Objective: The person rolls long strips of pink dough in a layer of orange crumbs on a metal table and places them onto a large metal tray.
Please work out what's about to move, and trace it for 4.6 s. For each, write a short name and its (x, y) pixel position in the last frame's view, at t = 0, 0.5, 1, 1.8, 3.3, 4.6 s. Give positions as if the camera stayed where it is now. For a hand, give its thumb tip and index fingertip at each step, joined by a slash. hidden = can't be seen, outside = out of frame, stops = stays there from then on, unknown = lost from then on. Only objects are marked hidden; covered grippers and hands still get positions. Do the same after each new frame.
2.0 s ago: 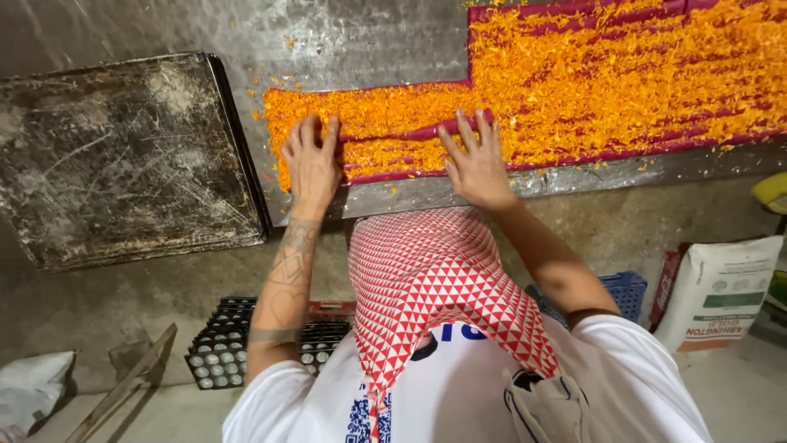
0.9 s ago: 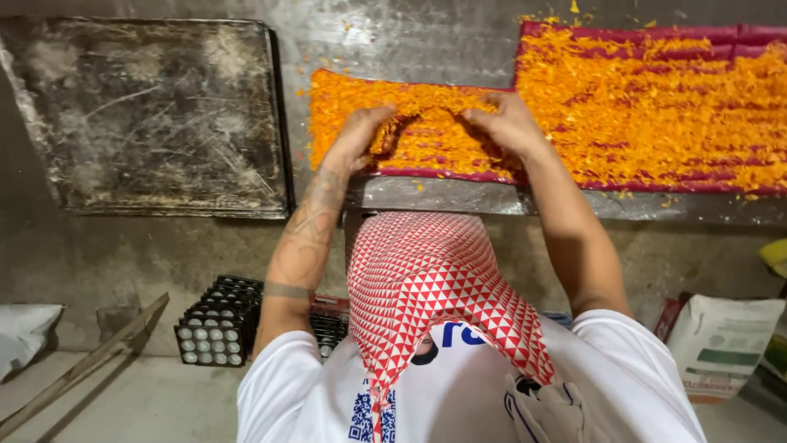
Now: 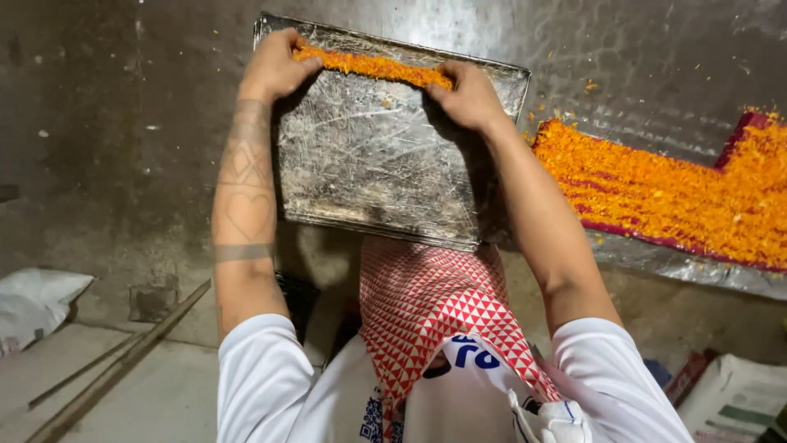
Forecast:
pink dough strip with orange crumbs: (373, 66) (396, 69) (378, 65) (386, 67) (396, 69) (400, 72)
left hand: (318, 62)/(304, 48) (361, 71)/(393, 50) (287, 67)/(289, 38) (328, 65)/(359, 44) (469, 113)/(482, 91) (593, 187)/(610, 151)
right hand: (429, 84)/(437, 65) (489, 105)/(485, 87) (461, 107)/(470, 70) (489, 101)/(489, 83) (503, 104)/(506, 93) (614, 174)/(619, 141)

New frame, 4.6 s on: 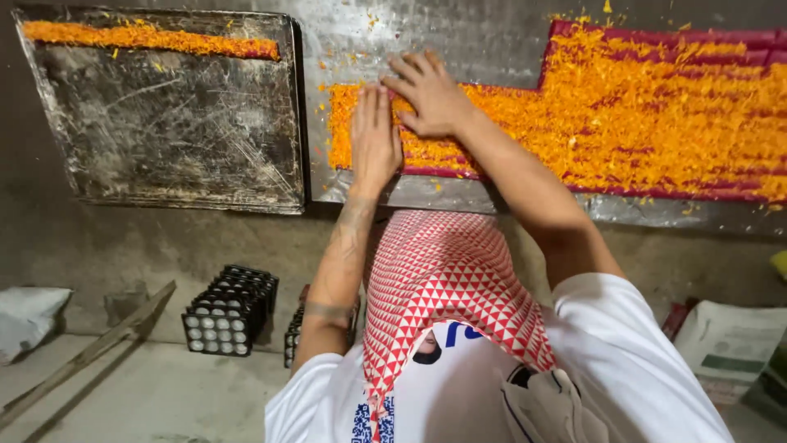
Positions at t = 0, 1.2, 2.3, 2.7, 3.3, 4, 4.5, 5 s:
pink dough strip with orange crumbs: (412, 96) (448, 120) (470, 133) (453, 139) (452, 119) (262, 124) (183, 87) (178, 83)
left hand: (389, 131)/(381, 89) (450, 154)/(455, 117) (473, 147)/(491, 117) (419, 174)/(422, 141) (401, 114)/(404, 111) (186, 132)/(191, 128) (77, 85)/(56, 63) (143, 97)/(137, 70)
right hand: (402, 114)/(387, 77) (478, 136)/(468, 101) (528, 140)/(533, 118) (496, 172)/(501, 138) (519, 122)/(514, 111) (285, 123)/(296, 121) (215, 105)/(218, 75) (238, 101)/(224, 78)

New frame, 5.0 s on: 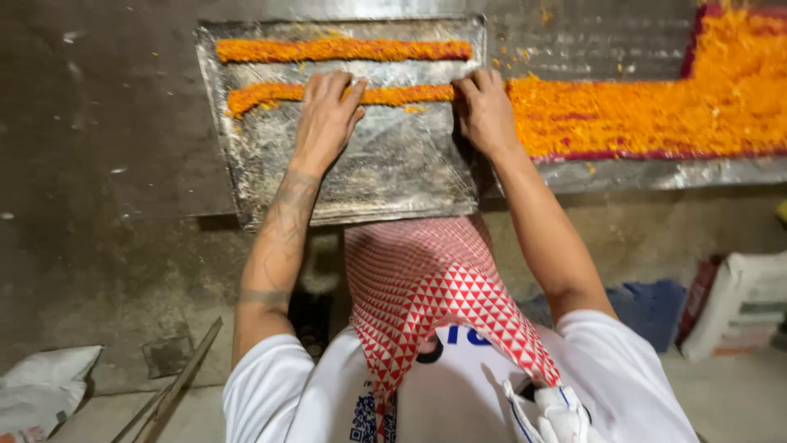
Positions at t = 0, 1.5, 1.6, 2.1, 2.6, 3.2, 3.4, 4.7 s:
pink dough strip with orange crumbs: hidden hidden hidden (614, 96) (616, 91) (620, 95) (632, 92) (629, 106)
left hand: (351, 110)/(361, 81) (353, 119)/(354, 91) (368, 114)/(370, 86) (524, 127)/(521, 91) (535, 115)/(521, 83) (530, 109)/(525, 95) (550, 123)/(552, 87) (570, 155)/(583, 122)
right hand: (457, 104)/(455, 82) (484, 126)/(491, 97) (517, 128)/(530, 103) (525, 110)/(525, 87) (534, 111)/(522, 88) (565, 103)/(555, 85) (592, 120)/(575, 90) (639, 120)/(636, 89)

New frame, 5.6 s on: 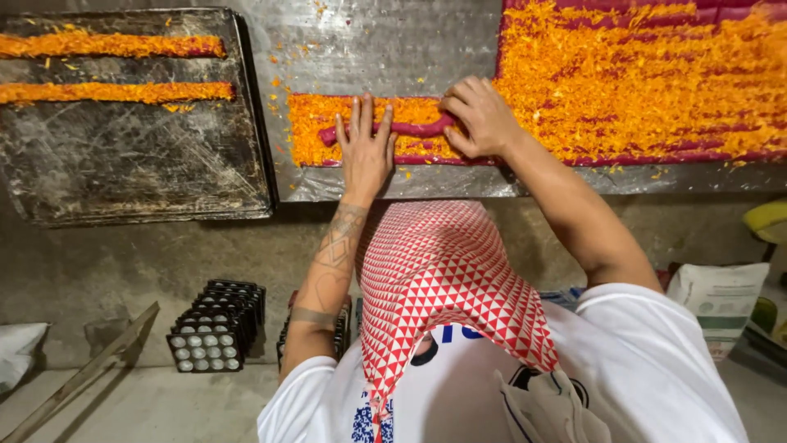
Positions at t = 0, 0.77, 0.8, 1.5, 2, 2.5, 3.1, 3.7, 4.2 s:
pink dough strip with orange crumbs: (416, 129) (419, 128) (420, 128) (421, 122) (421, 95) (242, 139) (139, 123) stops
left hand: (395, 134)/(390, 102) (435, 140)/(447, 110) (435, 139)/(448, 109) (377, 140)/(389, 105) (379, 105)/(388, 111) (164, 165)/(159, 150) (4, 146)/outside outside outside
right hand: (448, 131)/(445, 105) (492, 136)/(490, 119) (495, 137)/(493, 120) (474, 151)/(469, 123) (469, 107)/(471, 102) (268, 142)/(279, 130) (182, 148)/(180, 119) (60, 161)/(33, 123) (32, 131)/(8, 102)

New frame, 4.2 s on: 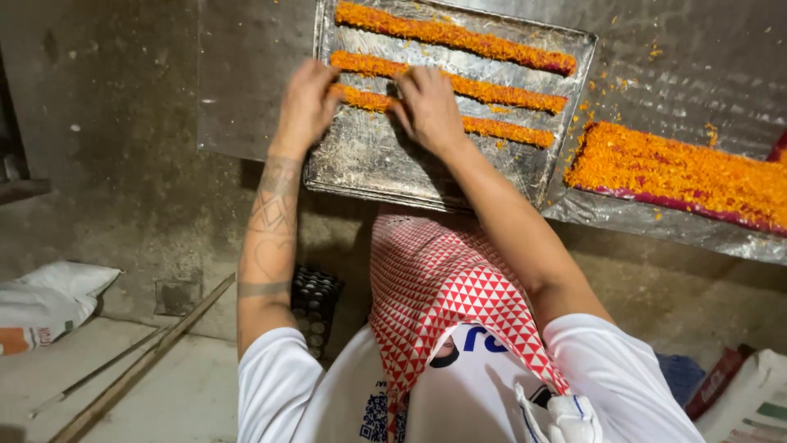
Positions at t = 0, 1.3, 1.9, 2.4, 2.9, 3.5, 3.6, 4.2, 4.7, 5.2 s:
left hand: (340, 92)/(338, 69) (483, 94)/(491, 72) (499, 64)/(515, 29) (494, 112)/(500, 89) (439, 135)/(452, 102) (411, 116)/(411, 92) (389, 93)/(389, 63) (339, 66)/(355, 43) (341, 109)/(347, 80) (602, 167)/(615, 141)
right hand: (397, 108)/(398, 78) (543, 101)/(548, 81) (569, 77)/(577, 50) (568, 122)/(576, 104) (497, 153)/(507, 121) (453, 126)/(459, 100) (474, 107)/(484, 82) (553, 130)/(556, 90) (504, 143)/(511, 118) (654, 171)/(680, 142)

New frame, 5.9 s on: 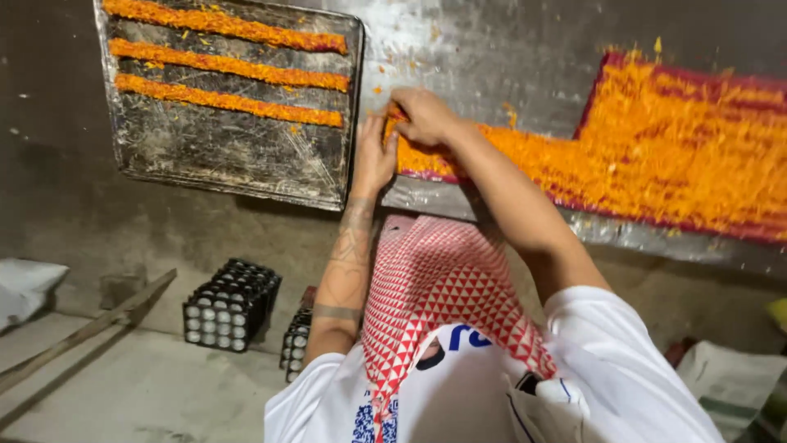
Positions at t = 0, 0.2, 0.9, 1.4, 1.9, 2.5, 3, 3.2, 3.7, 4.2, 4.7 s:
pink dough strip with orange crumbs: (480, 133) (476, 131) (477, 131) (488, 142) (504, 153) (508, 164) (508, 158) (518, 161) (514, 160) (513, 142) (378, 161)
left hand: (393, 134)/(387, 109) (390, 128)/(388, 115) (431, 154)/(427, 129) (447, 167)/(445, 132) (481, 176)/(487, 141) (502, 178)/(498, 140) (537, 176)/(547, 155) (537, 178)/(553, 161) (461, 185)/(476, 154) (467, 136)/(464, 138) (333, 165)/(332, 159)
right hand: (398, 124)/(395, 106) (404, 120)/(410, 112) (449, 150)/(436, 118) (487, 167)/(473, 136) (513, 171)/(509, 139) (544, 185)/(543, 155) (574, 175)/(581, 151) (579, 188)/(583, 171) (555, 203)/(569, 171) (568, 143)/(556, 146) (433, 167)/(436, 165)

